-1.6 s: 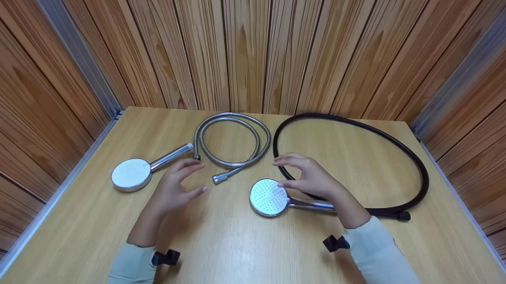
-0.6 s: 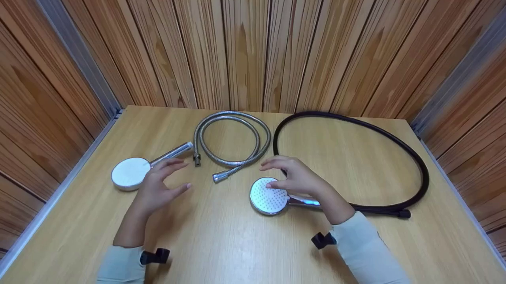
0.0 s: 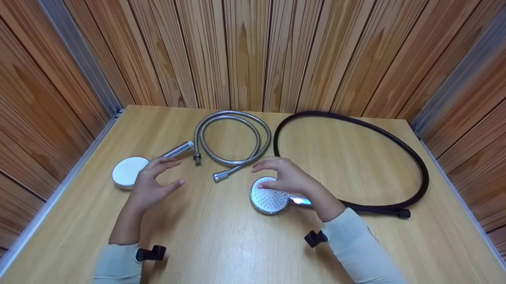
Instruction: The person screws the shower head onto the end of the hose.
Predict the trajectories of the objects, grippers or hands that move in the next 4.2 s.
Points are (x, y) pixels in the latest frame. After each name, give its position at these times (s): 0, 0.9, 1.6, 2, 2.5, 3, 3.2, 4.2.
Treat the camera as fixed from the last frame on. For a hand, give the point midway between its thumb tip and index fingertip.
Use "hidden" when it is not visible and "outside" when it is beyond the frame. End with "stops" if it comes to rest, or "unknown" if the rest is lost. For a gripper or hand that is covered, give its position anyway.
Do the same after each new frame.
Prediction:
white-faced chrome shower head: (161, 160) (161, 160) (161, 160) (161, 160) (161, 161) (160, 163) (158, 165) (164, 170)
left hand: (187, 172) (178, 168) (175, 161) (173, 159) (168, 158) (166, 163) (166, 165) (171, 170)
right hand: (259, 180) (248, 180) (236, 177) (232, 180) (233, 176) (231, 178) stops

